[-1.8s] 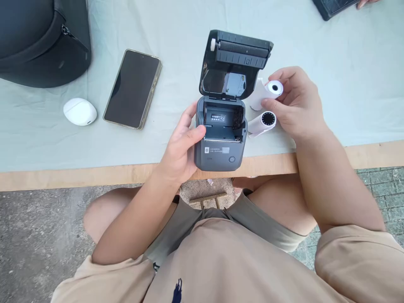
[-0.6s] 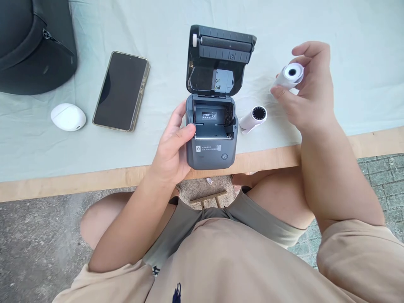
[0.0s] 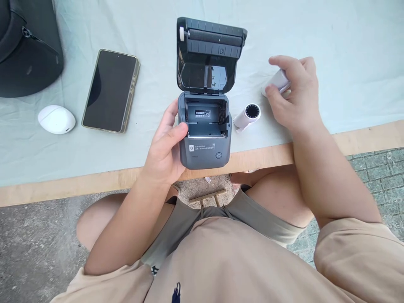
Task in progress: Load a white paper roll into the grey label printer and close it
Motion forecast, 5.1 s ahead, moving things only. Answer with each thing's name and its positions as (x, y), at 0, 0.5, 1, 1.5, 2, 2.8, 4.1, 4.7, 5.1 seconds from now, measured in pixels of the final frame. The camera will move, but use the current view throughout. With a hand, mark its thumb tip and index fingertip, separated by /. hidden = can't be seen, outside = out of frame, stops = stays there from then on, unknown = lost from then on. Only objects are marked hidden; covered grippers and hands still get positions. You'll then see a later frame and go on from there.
grey label printer: (204, 123) (202, 127) (199, 127) (202, 126) (203, 124) (201, 136) (202, 130) (200, 128) (202, 126)
white paper roll with narrow core: (277, 84) (213, 112) (193, 125) (202, 133) (207, 135) (209, 167) (203, 133) (345, 46) (305, 84)
left hand: (187, 119)/(190, 100) (187, 120)/(185, 99) (182, 122)/(182, 101) (204, 146)/(182, 99) (212, 172)/(159, 88) (199, 134)/(195, 114) (186, 124)/(194, 107) (180, 123)/(193, 107) (183, 120)/(194, 105)
right hand: (263, 93)/(266, 62) (228, 115)/(213, 104) (211, 121)/(213, 123) (249, 69)/(247, 18) (228, 120)/(220, 107) (217, 140)/(201, 116) (217, 122)/(212, 113) (346, 46)/(315, 30) (275, 101)/(293, 80)

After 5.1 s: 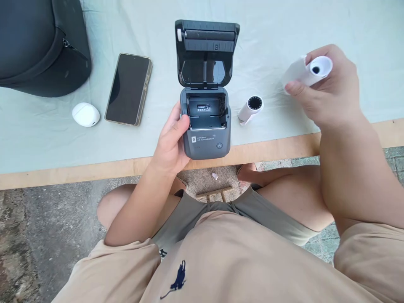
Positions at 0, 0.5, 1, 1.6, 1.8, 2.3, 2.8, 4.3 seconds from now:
white paper roll with narrow core: (308, 73) (283, 81) stops
white paper roll with wide black core: (250, 109) (250, 109) (257, 97) (215, 109) (210, 116) (207, 123) (212, 143) (213, 120)
left hand: (187, 111)/(197, 98) (187, 110)/(200, 98) (189, 111)/(199, 97) (194, 117)/(197, 98) (194, 117)/(195, 98) (206, 133)/(195, 102) (206, 137)/(193, 100) (192, 112)/(200, 95)
right hand: (279, 93)/(299, 71) (256, 119)/(267, 78) (248, 112)/(262, 66) (223, 111)/(216, 109) (219, 116)/(218, 116) (225, 113)/(229, 75) (215, 119)/(209, 88) (221, 114)/(219, 107)

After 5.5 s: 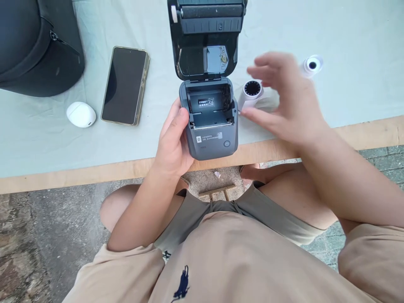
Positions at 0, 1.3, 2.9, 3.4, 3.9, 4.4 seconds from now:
grey label printer: (210, 113) (209, 112) (216, 117) (213, 121) (213, 124) (212, 119)
white paper roll with narrow core: (309, 67) (289, 63) (219, 126) (221, 146) (219, 152) (216, 145)
left hand: (183, 101)/(204, 96) (198, 113)/(197, 92) (217, 148)/(197, 89) (212, 152)/(192, 89) (209, 125)/(210, 109) (179, 101)/(203, 100)
right hand: (244, 116)/(253, 65) (255, 110)/(270, 30) (263, 59)/(245, 25) (232, 128)/(224, 118) (226, 133)/(220, 105) (230, 133)/(219, 103)

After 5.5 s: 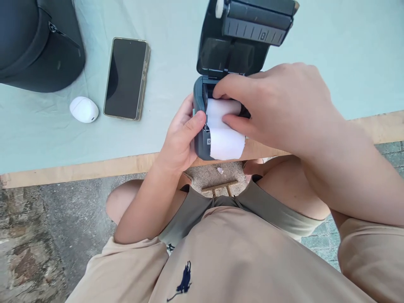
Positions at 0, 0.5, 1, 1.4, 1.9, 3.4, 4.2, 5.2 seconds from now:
white paper roll with narrow core: (224, 116) (325, 32) (314, 51) (306, 58) stops
white paper roll with wide black core: (257, 86) (257, 86) (257, 86) (257, 86) (273, 70) (221, 114) (224, 130) (226, 146)
left hand: (205, 109)/(213, 92) (193, 99)/(212, 90) (196, 96)/(215, 84) (196, 97)/(215, 87) (198, 97)/(214, 92) (220, 127)/(209, 92) (221, 136)/(202, 84) (217, 124)/(215, 99)
right hand: (228, 113)/(229, 101) (332, 47)/(341, 34) (288, 81)/(308, 37) (309, 69)/outside (263, 87)/(288, 19) (233, 124)/(235, 111) (239, 105)/(229, 85) (234, 128)/(229, 81)

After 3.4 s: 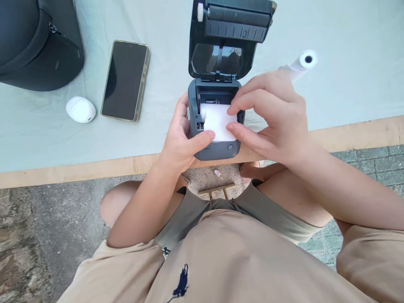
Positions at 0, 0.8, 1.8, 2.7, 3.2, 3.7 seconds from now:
grey label printer: (215, 114) (219, 115) (221, 122) (218, 118) stops
white paper roll with wide black core: (218, 118) (221, 133) (223, 149) (221, 146) (220, 115) (225, 111)
left hand: (218, 130)/(207, 97) (218, 139)/(200, 89) (214, 127)/(213, 103) (181, 97)/(211, 99) (200, 105)/(212, 98) (201, 108)/(211, 96)
right hand: (230, 127)/(232, 115) (236, 110)/(226, 91) (231, 131)/(227, 87) (227, 137)/(224, 74) (252, 65)/(250, 66) (231, 119)/(221, 99)

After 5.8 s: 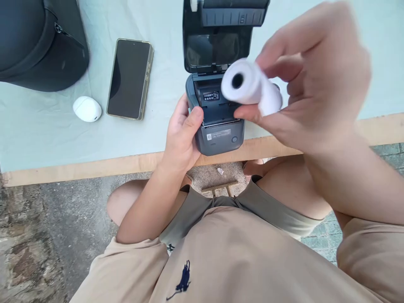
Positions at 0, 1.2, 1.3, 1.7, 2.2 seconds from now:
grey label printer: (215, 109) (221, 110) (220, 110) (220, 111) (225, 111)
left hand: (197, 100)/(208, 91) (224, 134)/(210, 93) (219, 123)/(208, 92) (224, 130)/(208, 91) (227, 139)/(212, 89)

